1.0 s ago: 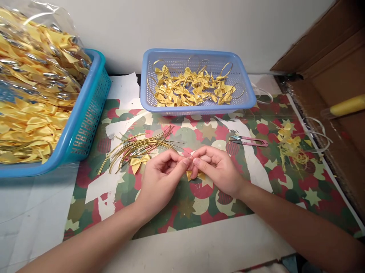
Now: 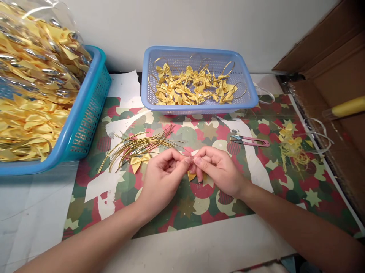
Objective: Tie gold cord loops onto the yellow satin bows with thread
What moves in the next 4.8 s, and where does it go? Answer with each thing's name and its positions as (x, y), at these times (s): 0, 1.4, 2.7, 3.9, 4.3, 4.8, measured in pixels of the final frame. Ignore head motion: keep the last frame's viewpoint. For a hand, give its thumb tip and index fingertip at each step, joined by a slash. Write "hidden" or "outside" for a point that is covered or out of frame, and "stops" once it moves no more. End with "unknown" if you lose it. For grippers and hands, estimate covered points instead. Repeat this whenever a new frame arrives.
left hand: (191, 159)/(187, 169) (191, 157)/(188, 169) (191, 158)/(189, 169) (197, 165)/(195, 172) (195, 162)/(189, 173) (198, 163)/(193, 172)
right hand: (194, 159)/(195, 167) (194, 156)/(193, 166) (194, 155)/(193, 166) (198, 161)/(199, 167) (203, 155)/(205, 164) (200, 161)/(202, 171)

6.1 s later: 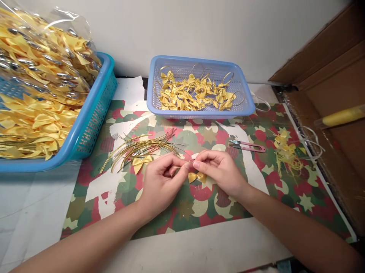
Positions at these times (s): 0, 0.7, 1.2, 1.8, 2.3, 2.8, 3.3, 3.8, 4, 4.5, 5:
right hand: (192, 163)/(195, 168) (192, 163)/(195, 166) (192, 162)/(196, 166) (191, 164)/(194, 166) (190, 164)/(194, 167) (190, 164)/(194, 167) (191, 165)/(195, 167) (191, 164)/(194, 167) (190, 164)/(194, 167) (193, 159)/(195, 163) (196, 163)/(193, 159)

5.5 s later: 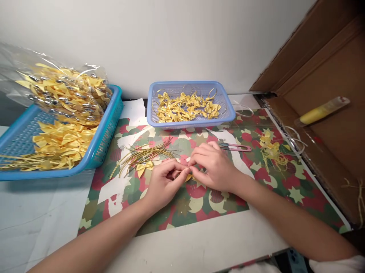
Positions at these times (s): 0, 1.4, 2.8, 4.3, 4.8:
left hand: (188, 168)/(186, 177) (192, 170)/(187, 178) (197, 174)/(187, 181) (184, 164)/(186, 167) (182, 162)/(183, 169)

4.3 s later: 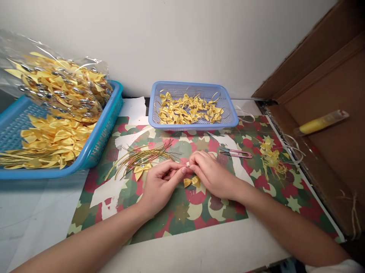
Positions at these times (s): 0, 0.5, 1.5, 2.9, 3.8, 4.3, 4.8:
left hand: (185, 169)/(187, 172) (183, 167)/(183, 174) (181, 170)/(178, 180) (182, 170)/(177, 181) (182, 169)/(177, 180) (182, 169)/(178, 179) (184, 168)/(183, 176)
right hand: (192, 164)/(193, 171) (186, 170)/(188, 175) (184, 171)/(187, 175) (185, 171)/(188, 175) (184, 171)/(188, 175) (185, 171)/(189, 175) (184, 170)/(193, 171)

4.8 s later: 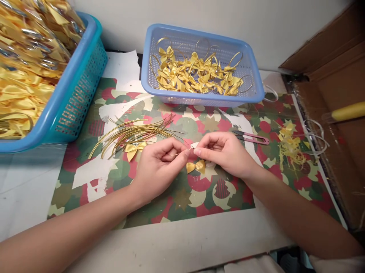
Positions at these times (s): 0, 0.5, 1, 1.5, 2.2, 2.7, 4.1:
left hand: (188, 150)/(185, 160) (185, 155)/(179, 167) stops

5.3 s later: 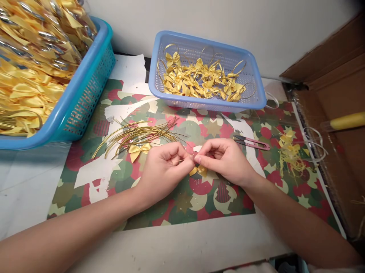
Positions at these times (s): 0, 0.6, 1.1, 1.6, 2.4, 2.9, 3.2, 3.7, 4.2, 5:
thin gold cord: (184, 159) (184, 155) (190, 154) (191, 154) (188, 151) (183, 152) (183, 155) stops
left hand: (191, 158)/(185, 170) (192, 153)/(188, 164) (196, 157)/(194, 165) (198, 156)/(196, 157) (195, 154)/(191, 163) (189, 151)/(181, 162) (188, 154)/(180, 166) stops
right hand: (189, 165)/(200, 161) (195, 151)/(202, 154) (199, 155)/(202, 160) (201, 152)/(205, 159) (198, 152)/(203, 160) (199, 150)/(204, 156) (193, 155)/(202, 162) (196, 152)/(202, 160) (193, 154)/(200, 162) (193, 152)/(199, 160)

